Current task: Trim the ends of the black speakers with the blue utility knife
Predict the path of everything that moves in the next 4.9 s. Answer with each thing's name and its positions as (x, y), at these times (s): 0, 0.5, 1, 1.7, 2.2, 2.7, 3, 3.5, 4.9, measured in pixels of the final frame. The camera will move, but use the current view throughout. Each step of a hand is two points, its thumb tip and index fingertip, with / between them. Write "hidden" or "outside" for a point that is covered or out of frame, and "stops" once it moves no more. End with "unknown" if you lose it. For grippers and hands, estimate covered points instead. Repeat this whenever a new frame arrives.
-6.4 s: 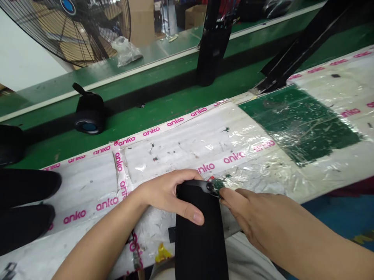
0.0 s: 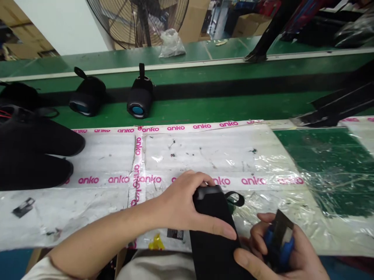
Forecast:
black fabric-covered speaker: (216, 237) (230, 236) (202, 243) (204, 240) (206, 241) (207, 249) (207, 249) (207, 248) (207, 244)
blue utility knife: hidden hidden (259, 237) (235, 221) (235, 220) (239, 221) (242, 222) (238, 225) (236, 222)
left hand: (239, 241)/(214, 187) (225, 248)/(216, 193) (212, 234)/(208, 206) (223, 241)/(208, 209) (235, 242)/(208, 210) (228, 244)/(205, 214) (232, 244)/(207, 213) (229, 245)/(203, 211) (225, 246)/(202, 212)

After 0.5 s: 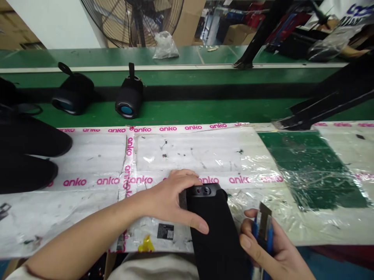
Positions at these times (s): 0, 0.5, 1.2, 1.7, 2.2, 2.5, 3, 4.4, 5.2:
black fabric-covered speaker: (216, 233) (190, 242) (192, 238) (194, 239) (195, 247) (195, 247) (195, 246) (195, 243) (196, 242)
blue utility knife: hidden (242, 232) (222, 218) (221, 218) (225, 219) (228, 219) (225, 222) (223, 220) (223, 217)
left hand: (211, 245)/(205, 192) (199, 232)/(197, 205) (209, 239)/(197, 208) (220, 238)/(197, 209) (215, 241)/(194, 213) (218, 241)/(196, 212) (216, 242)/(192, 210) (212, 243)/(191, 211) (215, 246)/(192, 209)

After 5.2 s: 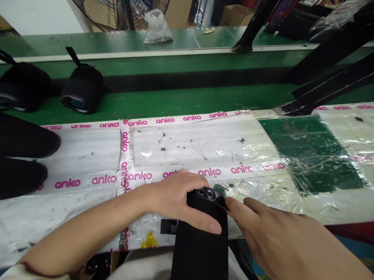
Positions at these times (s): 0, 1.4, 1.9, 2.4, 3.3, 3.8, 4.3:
black fabric-covered speaker: (202, 237) (204, 245) (202, 243) (224, 246) (209, 238) (210, 237) (210, 235)
blue utility knife: (227, 208) hidden hidden (263, 247) (249, 217) (246, 215) (244, 214)
left hand: (222, 241)/(195, 203) (232, 239)/(194, 201) (238, 247)/(195, 201) (223, 278)/(217, 201) (245, 243)/(206, 193) (242, 241)/(211, 196) (237, 237)/(208, 198)
right hand: (263, 224)/(231, 216) (275, 220)/(242, 222) unknown

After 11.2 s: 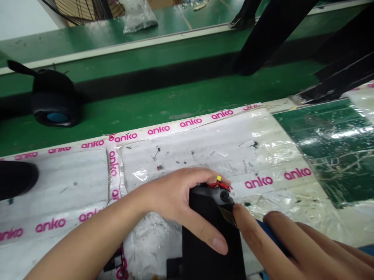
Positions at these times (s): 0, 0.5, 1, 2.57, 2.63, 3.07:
black fabric-covered speaker: (213, 237) (212, 233) (208, 255) outside outside (199, 275)
blue utility knife: hidden hidden (238, 211) hidden hidden (232, 237)
left hand: (230, 260)/(222, 201) (224, 256)/(229, 201) (208, 254)/(229, 197) outside/(233, 223) outside/(238, 225) (206, 265)/(235, 224)

